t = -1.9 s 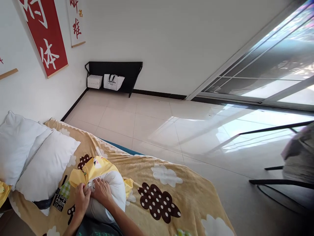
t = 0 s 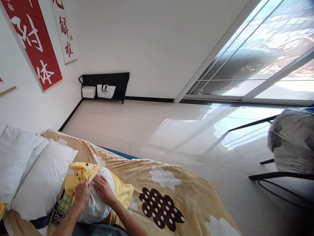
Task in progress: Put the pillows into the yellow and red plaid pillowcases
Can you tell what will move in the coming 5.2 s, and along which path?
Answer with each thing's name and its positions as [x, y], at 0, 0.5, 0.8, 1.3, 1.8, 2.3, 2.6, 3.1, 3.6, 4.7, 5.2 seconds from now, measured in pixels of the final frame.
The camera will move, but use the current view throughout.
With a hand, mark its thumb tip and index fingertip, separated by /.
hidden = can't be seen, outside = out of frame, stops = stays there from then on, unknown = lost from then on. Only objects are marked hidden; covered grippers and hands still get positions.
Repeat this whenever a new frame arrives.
white pillow: [96, 202] [92, 203] [95, 202] [99, 208] [97, 205] [99, 199] [99, 199] [100, 203] [96, 197] [98, 206] [98, 212]
yellow cartoon pillowcase: [91, 172] [91, 172] [91, 171] [89, 179] [89, 178] [95, 170] [98, 173] [99, 179] [97, 172] [98, 183] [97, 188]
right hand: [96, 184]/[92, 178] [92, 201]/[89, 182] [91, 181]/[88, 174] [101, 188]/[98, 179] [104, 182]/[100, 183] [113, 184]/[111, 185] [119, 187]/[116, 187] [121, 191]/[119, 191] [113, 189]/[109, 187] [119, 200]/[114, 203] [114, 211]/[109, 213]

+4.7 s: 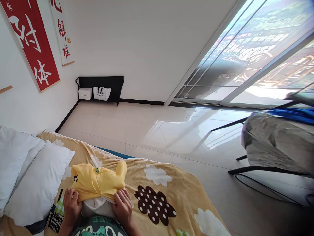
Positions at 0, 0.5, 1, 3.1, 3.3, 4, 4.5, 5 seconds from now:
white pillow: [97, 205] [98, 210] [103, 212] [100, 194] [95, 195] [95, 203] stops
yellow cartoon pillowcase: [97, 182] [96, 187] [100, 191] [102, 175] [99, 175] [102, 182] [100, 185] [93, 181]
left hand: [76, 196]/[80, 196] [81, 177]/[83, 177] [88, 175]/[86, 180] [95, 171]/[94, 175] [90, 171]/[89, 174] [100, 188]/[95, 173] [91, 191]/[96, 179] [83, 187]/[81, 176]
right hand: [118, 197]/[113, 200] [113, 208]/[109, 210] [116, 178]/[116, 173] [88, 206]/[79, 195] [110, 183]/[107, 181] [109, 181]/[106, 180] [111, 190]/[103, 181] [98, 190]/[98, 175]

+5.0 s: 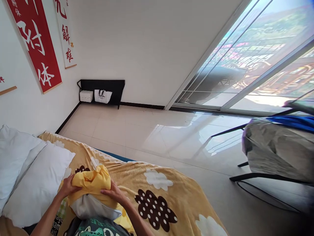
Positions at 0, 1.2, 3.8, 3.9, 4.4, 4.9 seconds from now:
white pillow: [93, 206] [96, 212] [105, 194] [102, 191] [99, 192] [107, 198]
yellow cartoon pillowcase: [93, 183] [92, 191] [93, 176] [91, 174] [98, 174] [97, 176]
left hand: [83, 188]/[81, 178] [78, 188]/[78, 187] [106, 180]/[107, 184] [106, 175]/[105, 179] [96, 181]/[97, 185] [104, 193]/[104, 198]
right hand: [99, 191]/[99, 177] [99, 182]/[99, 180] [106, 196]/[109, 185] [102, 187]/[106, 180] [104, 188]/[104, 185] [121, 196]/[121, 194]

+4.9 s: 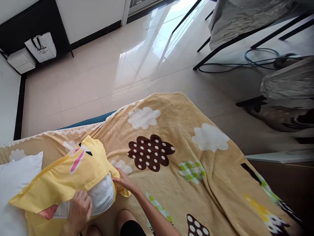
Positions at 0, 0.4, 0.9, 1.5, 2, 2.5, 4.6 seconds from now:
white pillow: [94, 199] [76, 193] [81, 193] [73, 195] [74, 197] [78, 202] [76, 200]
left hand: [87, 200]/[90, 206] [93, 186]/[94, 186] [105, 195]/[110, 195] [99, 185]/[104, 180] [110, 199]/[119, 191] [115, 189]/[119, 185] [111, 185]/[118, 177]
right hand: [111, 177]/[110, 169] [106, 177]/[107, 172] [115, 173]/[118, 178] [127, 182]/[123, 174] [120, 182]/[116, 178] [131, 189]/[128, 179] [121, 178]/[121, 177]

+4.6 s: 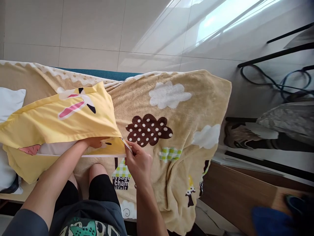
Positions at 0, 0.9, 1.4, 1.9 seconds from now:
right hand: [125, 144]/[121, 141] [118, 148]/[116, 148] [120, 143]/[121, 144] [119, 143]/[120, 141]

